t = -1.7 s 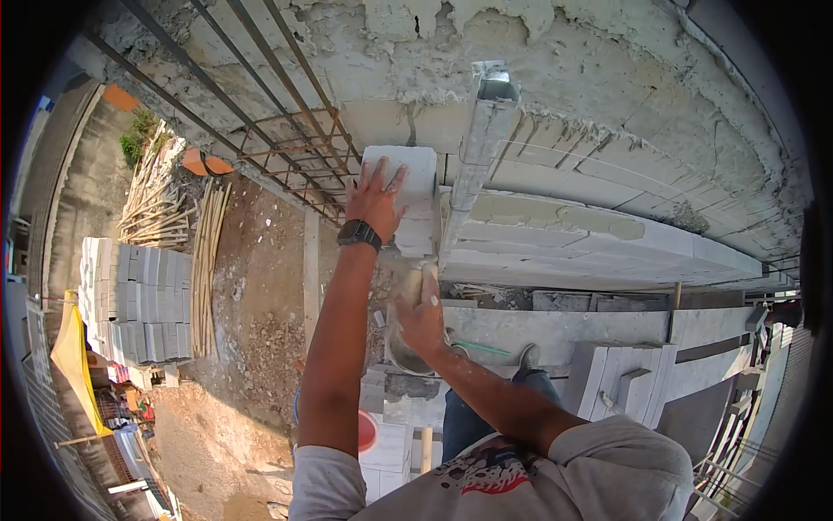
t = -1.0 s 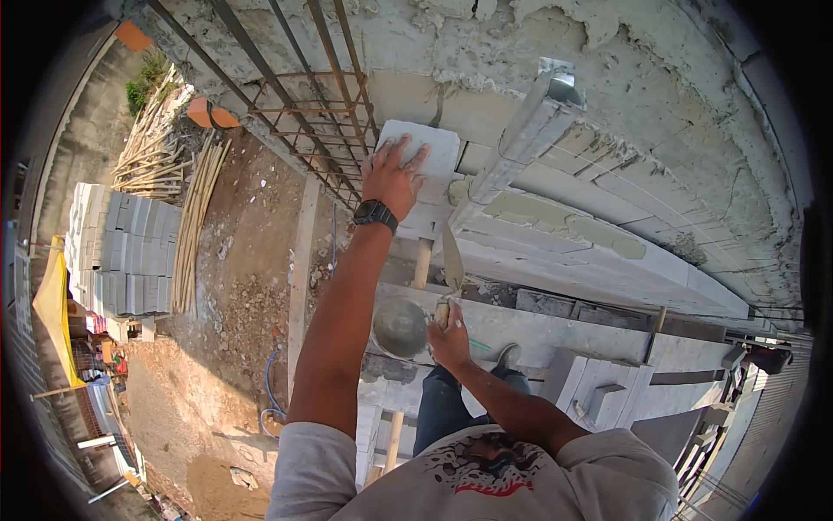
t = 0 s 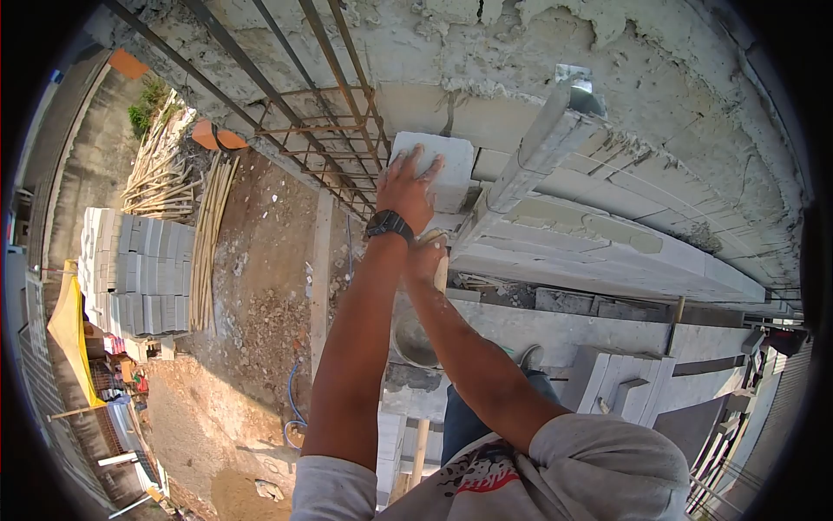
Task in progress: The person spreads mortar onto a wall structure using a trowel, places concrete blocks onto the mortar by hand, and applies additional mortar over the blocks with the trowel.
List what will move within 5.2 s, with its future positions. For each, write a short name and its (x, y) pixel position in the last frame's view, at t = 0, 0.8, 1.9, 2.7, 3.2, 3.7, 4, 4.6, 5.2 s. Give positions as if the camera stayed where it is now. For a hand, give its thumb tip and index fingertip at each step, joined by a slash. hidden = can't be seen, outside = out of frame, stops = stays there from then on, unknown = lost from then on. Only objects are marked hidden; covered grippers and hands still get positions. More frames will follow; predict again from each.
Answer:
wooden-handled steel trowel: (440, 253) (462, 231) (458, 256) (440, 270) (448, 250) (432, 308) (440, 272) (448, 258) (431, 251)
left hand: (429, 196)/(442, 157) (429, 196)/(444, 159) (432, 191)/(444, 160) (433, 191)/(446, 160) (432, 190)/(445, 160) (431, 191)/(444, 160) (432, 189)/(443, 160) (431, 188)/(444, 160) (444, 398)/(420, 394)
right hand: (407, 240)/(427, 238) (432, 255)/(455, 236) (417, 316)/(449, 290) (448, 302)/(439, 301) (442, 252)/(441, 249) (441, 348)/(440, 340) (453, 312)/(460, 293) (471, 296)/(479, 277) (444, 259)/(446, 256)

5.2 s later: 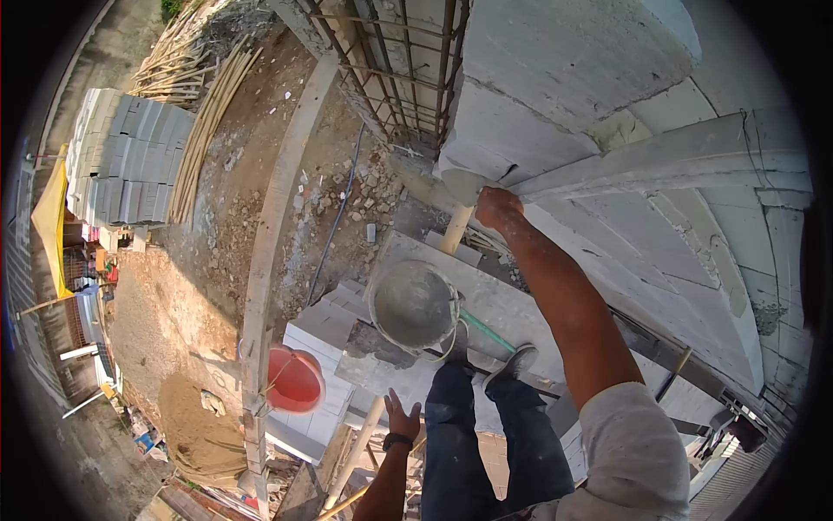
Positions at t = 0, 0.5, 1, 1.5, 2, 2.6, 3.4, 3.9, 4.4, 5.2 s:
wooden-handled steel trowel: (469, 190) (480, 239) (585, 259) (593, 249) (615, 255) (663, 294) (656, 329) (654, 318) (719, 302) (670, 334)
left hand: (420, 407)/(388, 390) (424, 414)/(397, 401) (517, 401)/(497, 386) (533, 408)/(512, 396) (547, 415)/(529, 404) (543, 414)/(525, 403) (543, 416)/(527, 404) (535, 417)/(517, 404) (476, 404)/(460, 387) (493, 407)/(477, 391)
right hand: (486, 209)/(489, 205) (509, 275)/(513, 250) (593, 285)/(600, 270) (609, 279)/(610, 259) (631, 289)/(633, 264) (669, 337)/(674, 315) (658, 365)/(653, 358) (637, 373)/(656, 354) (697, 365)/(714, 339) (646, 383)/(656, 369)

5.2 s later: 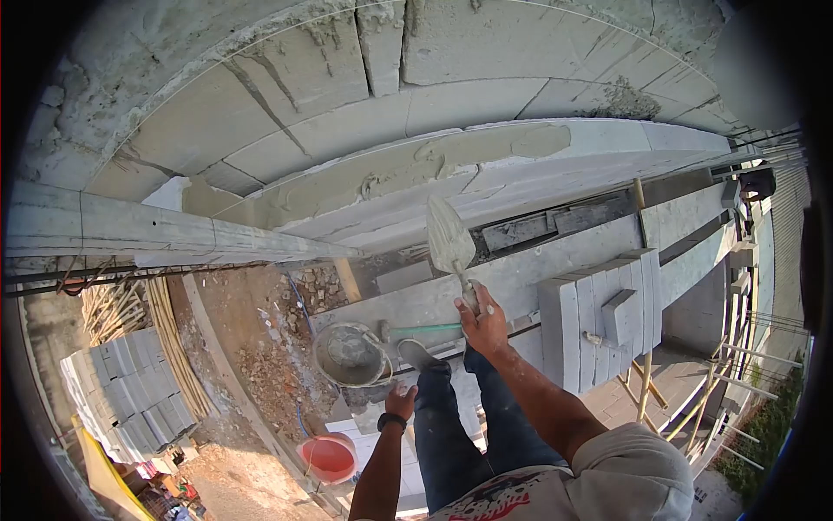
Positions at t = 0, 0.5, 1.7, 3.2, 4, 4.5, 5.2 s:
wooden-handled steel trowel: (453, 251) (501, 208) (424, 223) (497, 251) (422, 347) (364, 360) (364, 360)
left hand: (416, 387)/(404, 383) (437, 373)/(424, 368) (442, 373)/(430, 371) (472, 350)/(455, 348) (437, 378)/(427, 377) (387, 418)/(376, 415) (458, 345)/(445, 337)
right hand: (460, 305)/(473, 283) (529, 255)/(538, 230) (451, 272)/(457, 235) (529, 286)/(535, 268) (434, 376)/(427, 353) (397, 399)/(403, 388) (534, 355)/(536, 349)

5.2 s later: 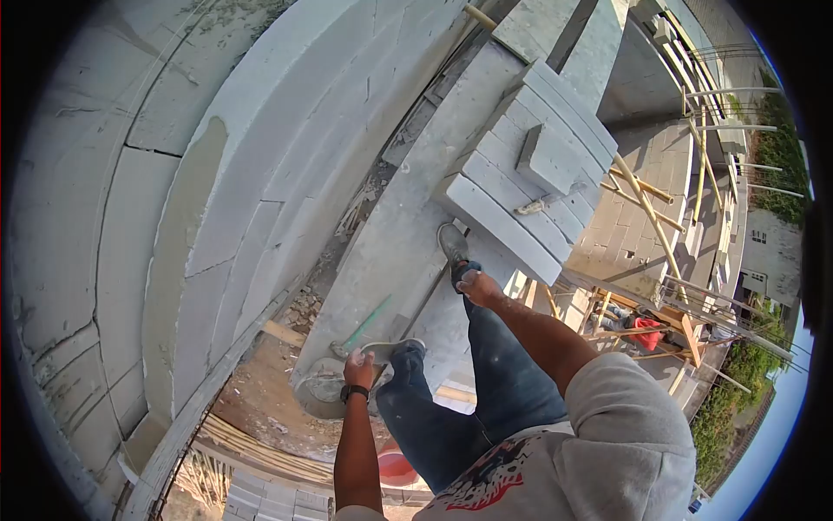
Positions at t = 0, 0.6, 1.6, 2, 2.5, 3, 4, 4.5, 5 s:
long light-grey concrete block: (501, 228) (495, 218) (477, 246) outside hidden hidden hidden hidden hidden
left hand: (371, 353)/(359, 349) (470, 209)/(457, 181) (409, 340)/(380, 333) (434, 511)/(381, 435) unknown
right hand: (460, 296)/(461, 284) (496, 241)/(517, 216) (520, 289)/(530, 248) unknown

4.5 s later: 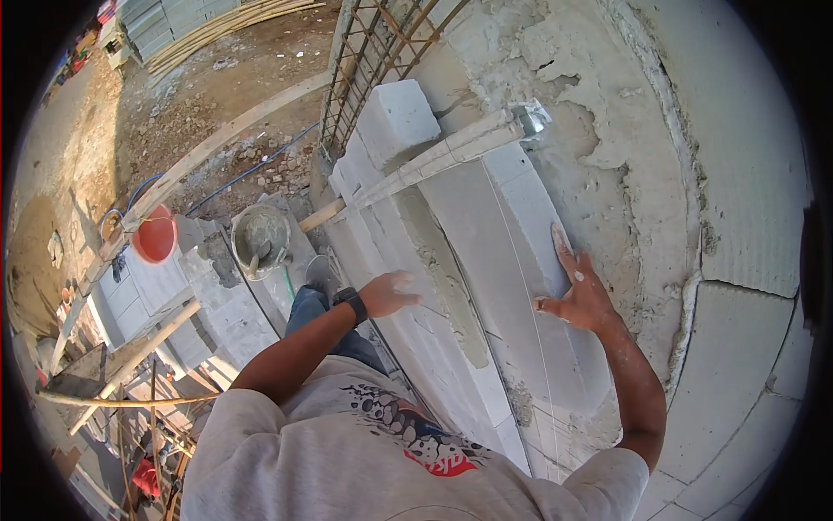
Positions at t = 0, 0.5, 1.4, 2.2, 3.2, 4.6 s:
long light-grey concrete block: (518, 267) (507, 266) (475, 268) (456, 261) (450, 249) (450, 248)
left hand: (417, 300)/(410, 276) (430, 313)/(427, 281) (451, 274)/(435, 259) (442, 254)/(418, 256) (437, 245)/(411, 250) (436, 242)/(410, 249)
right hand: (540, 310)/(561, 228) (519, 303)/(536, 230) (487, 303)/(512, 238) (463, 288)/(481, 227) (454, 282)/(478, 223) (455, 278)/(475, 220)

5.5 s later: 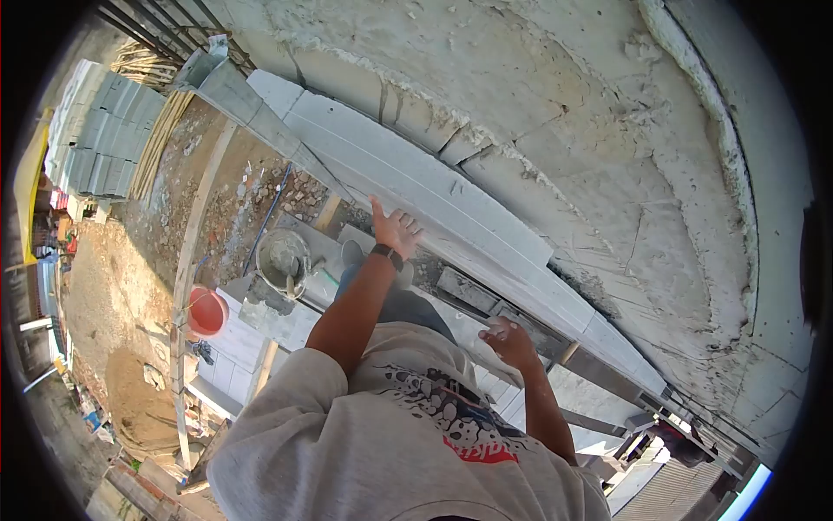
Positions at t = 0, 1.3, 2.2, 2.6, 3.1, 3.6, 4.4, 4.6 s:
left hand: (369, 197)/(404, 210) (285, 118)/(279, 117) (287, 115)/(286, 117) (287, 116)/(282, 119) (285, 117)/(281, 116) (295, 113)/(287, 112) (292, 114)/(289, 114) (292, 120)/(291, 117)
right hand: (481, 339)/(493, 323) (489, 273)/(492, 261) (488, 270)/(494, 253) (508, 265)/(501, 249) (497, 267)/(497, 251) (486, 271)/(493, 255) (492, 271)/(497, 258) (495, 271)/(498, 258)

